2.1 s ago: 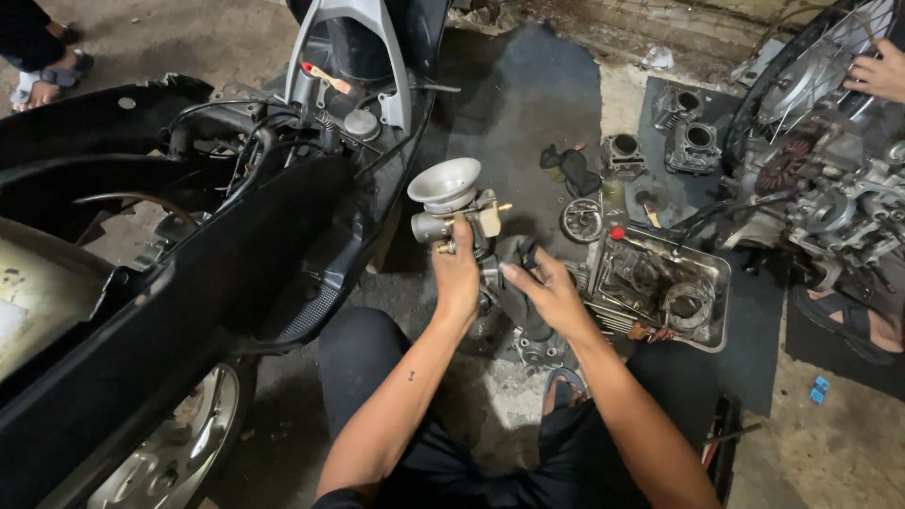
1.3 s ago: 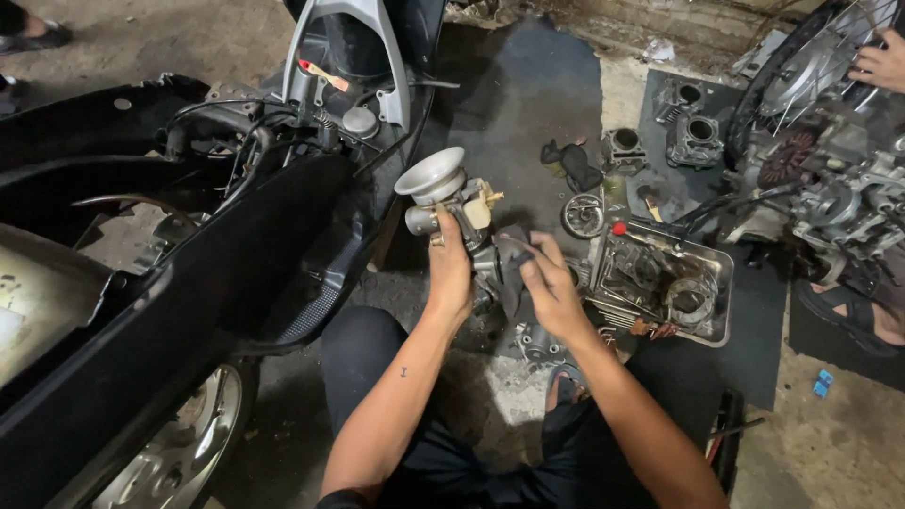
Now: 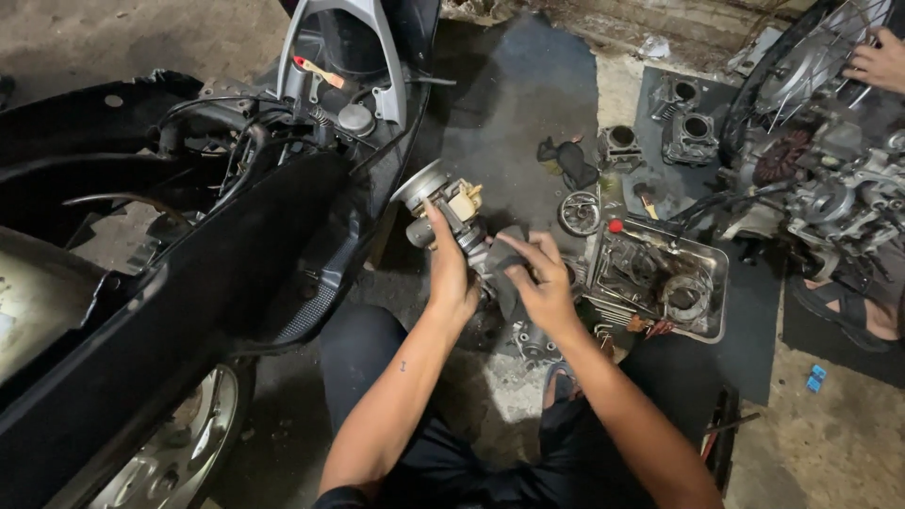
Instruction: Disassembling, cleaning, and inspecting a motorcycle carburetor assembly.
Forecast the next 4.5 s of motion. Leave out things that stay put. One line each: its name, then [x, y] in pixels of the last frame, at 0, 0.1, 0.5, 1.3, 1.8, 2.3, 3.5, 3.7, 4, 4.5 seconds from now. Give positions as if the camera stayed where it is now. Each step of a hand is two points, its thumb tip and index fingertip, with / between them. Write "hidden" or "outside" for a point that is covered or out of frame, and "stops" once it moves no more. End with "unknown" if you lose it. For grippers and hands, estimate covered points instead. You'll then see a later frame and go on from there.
silver carburetor with flared intake: [447, 216] [447, 218] [442, 216] [446, 219] [447, 220] [427, 219] [394, 217] [394, 217] [403, 220] [405, 217]
dark gray sandpaper piece: [505, 266] [507, 265] [509, 268] [511, 272] [525, 273] [505, 269] [475, 258] [483, 259] [488, 263] [490, 267]
left hand: [422, 202]/[471, 220] [427, 201]/[476, 221] [424, 197]/[469, 218] [432, 204]/[470, 222] [424, 205]/[471, 224] [409, 204]/[455, 221] [375, 204]/[407, 206] [381, 201]/[410, 206] [396, 211]/[425, 205] [397, 201]/[416, 209]
right hand: [508, 261]/[502, 237] [506, 255]/[507, 242] [505, 266]/[501, 242] [509, 265]/[502, 243] [531, 268]/[512, 235] [499, 256]/[496, 245] [473, 239]/[472, 235] [480, 246]/[477, 238] [486, 247]/[483, 242] [482, 250]/[481, 249]

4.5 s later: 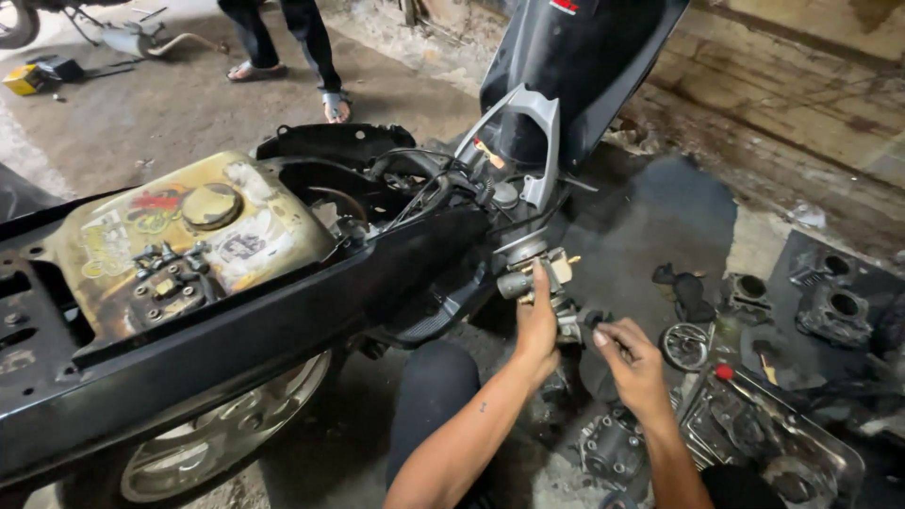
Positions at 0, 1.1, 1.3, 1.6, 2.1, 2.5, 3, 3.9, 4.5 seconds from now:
silver carburetor with flared intake: [537, 277] [543, 282] [545, 282] [543, 281] [546, 283] [551, 276] [569, 278] stops
dark gray sandpaper piece: [597, 351] [599, 350] [597, 348] [598, 346] [598, 347] [603, 345] [621, 346] stops
left hand: [540, 261]/[547, 275] [543, 265]/[555, 279] [544, 261]/[557, 277] [538, 264]/[563, 289] [548, 266]/[563, 287] [552, 267]/[569, 290] [574, 265]/[592, 290] stops
right hand: [596, 332]/[594, 331] [602, 332]/[597, 335] [603, 329]/[597, 336] [597, 338]/[596, 339] [603, 331]/[598, 337] [605, 338]/[602, 342] [624, 341]/[620, 353] [629, 344]/[630, 355] [625, 344]/[627, 362]

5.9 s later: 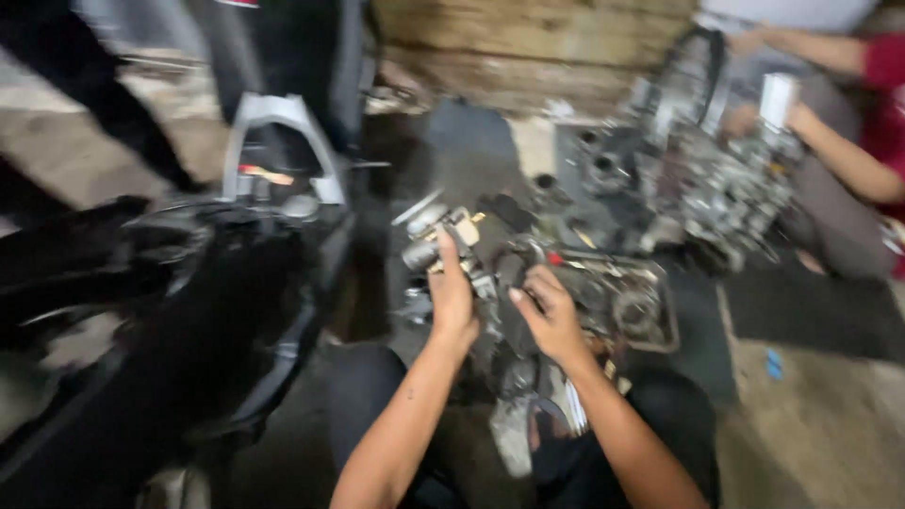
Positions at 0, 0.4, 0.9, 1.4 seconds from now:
silver carburetor with flared intake: [444, 243] [399, 269] [396, 264] [402, 259]
dark gray sandpaper piece: [513, 290] [475, 292] [475, 290] [486, 288]
left hand: [444, 222]/[459, 240] [391, 252]/[419, 261] [388, 248]/[416, 255] [395, 257]/[434, 249]
right hand: [512, 287]/[520, 301] [474, 290]/[488, 306] [476, 289]/[484, 303] [487, 301]/[484, 300]

